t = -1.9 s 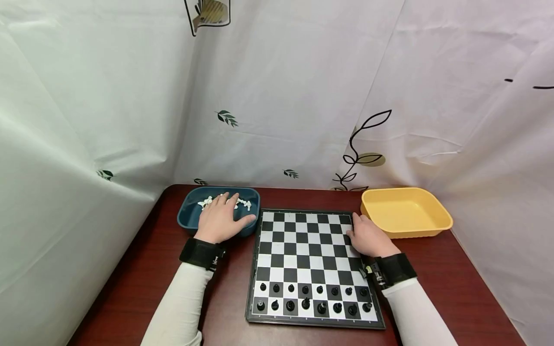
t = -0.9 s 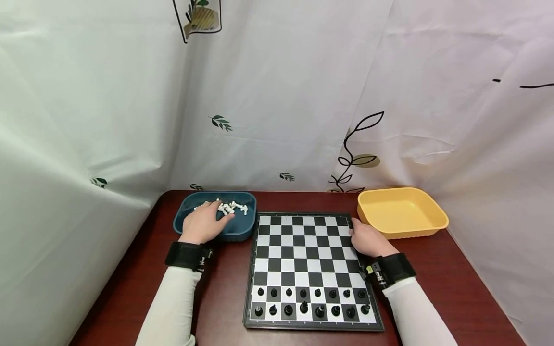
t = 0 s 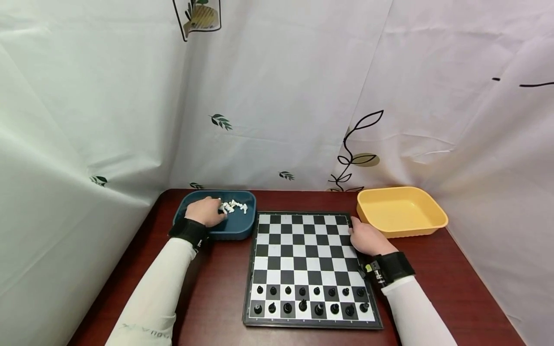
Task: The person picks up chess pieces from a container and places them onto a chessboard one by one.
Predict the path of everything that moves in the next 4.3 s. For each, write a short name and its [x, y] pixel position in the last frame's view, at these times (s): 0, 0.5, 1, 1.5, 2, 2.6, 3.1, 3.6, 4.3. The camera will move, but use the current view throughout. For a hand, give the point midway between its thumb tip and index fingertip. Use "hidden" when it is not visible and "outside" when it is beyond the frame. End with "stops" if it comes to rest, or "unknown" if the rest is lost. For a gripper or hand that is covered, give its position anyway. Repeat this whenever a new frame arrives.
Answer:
white chess piece: hidden hidden hidden hidden hidden hidden [220, 202] [231, 197] [251, 198]
left hand: [221, 213] [217, 215] [213, 216] [212, 217] [213, 217] [213, 210] [218, 205] [232, 198] [252, 198]

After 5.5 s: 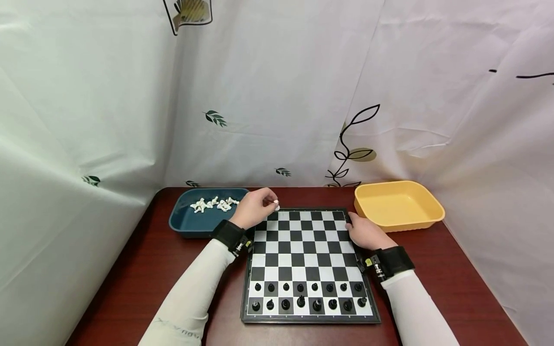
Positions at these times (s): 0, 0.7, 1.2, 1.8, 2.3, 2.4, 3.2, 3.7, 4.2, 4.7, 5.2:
white chess piece: [277, 205] [288, 212] [290, 213] [292, 213] stops
left hand: [278, 204] [289, 211] [293, 212] [294, 211] [297, 212] [297, 213] [295, 210] [282, 195] [250, 186] [234, 188] [231, 183]

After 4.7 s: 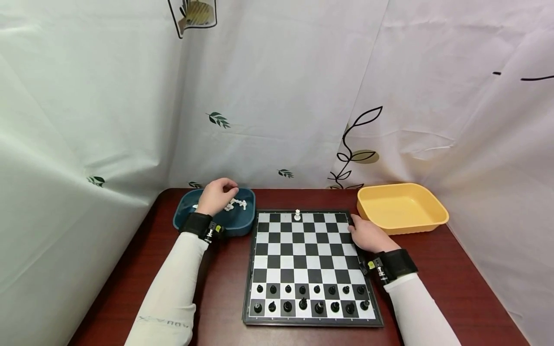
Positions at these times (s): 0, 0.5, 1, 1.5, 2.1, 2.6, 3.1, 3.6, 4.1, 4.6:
left hand: [237, 189] [234, 184] [232, 180] [230, 178] [234, 186] [234, 196] [238, 207] [239, 213] [236, 213] [238, 208]

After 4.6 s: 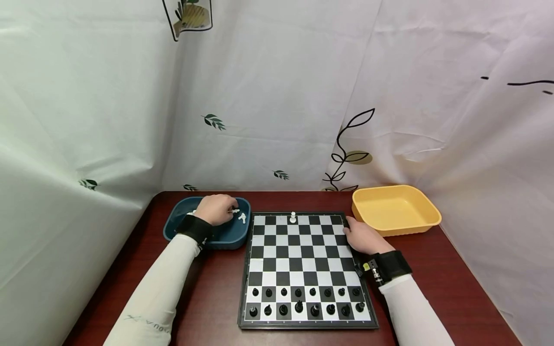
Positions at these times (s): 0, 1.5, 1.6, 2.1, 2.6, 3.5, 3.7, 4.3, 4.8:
white chess piece: [235, 210] [251, 194] [254, 194] [271, 196] [285, 202] [302, 208] [303, 212] stops
left hand: [234, 210] [252, 197] [255, 197] [272, 199] [287, 204] [306, 212] [307, 214] stops

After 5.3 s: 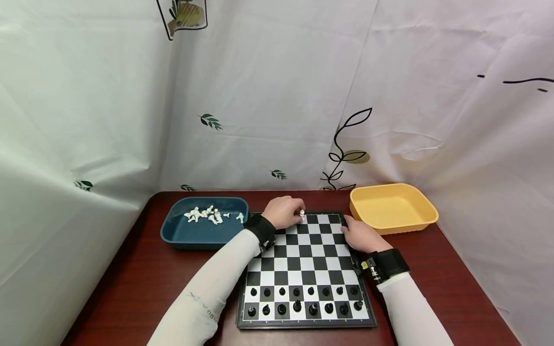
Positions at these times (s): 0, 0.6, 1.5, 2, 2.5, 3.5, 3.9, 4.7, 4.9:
left hand: [306, 216] [291, 203] [239, 187] [227, 193] [229, 206] [226, 215] stops

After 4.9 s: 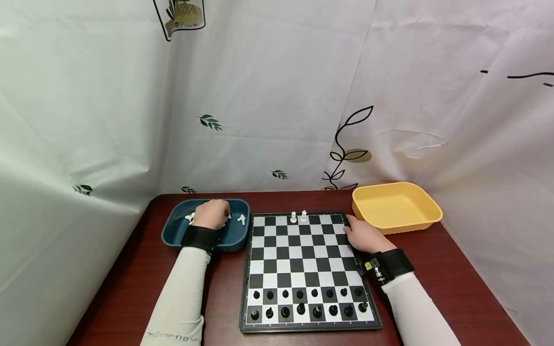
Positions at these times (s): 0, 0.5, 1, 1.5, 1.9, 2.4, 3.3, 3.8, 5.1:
white chess piece: hidden hidden hidden hidden [230, 215] [232, 208] [245, 204] [270, 206] [312, 220]
left hand: [227, 216] [224, 220] [223, 219] [222, 216] [227, 216] [231, 210] [243, 205] [269, 207] [316, 222]

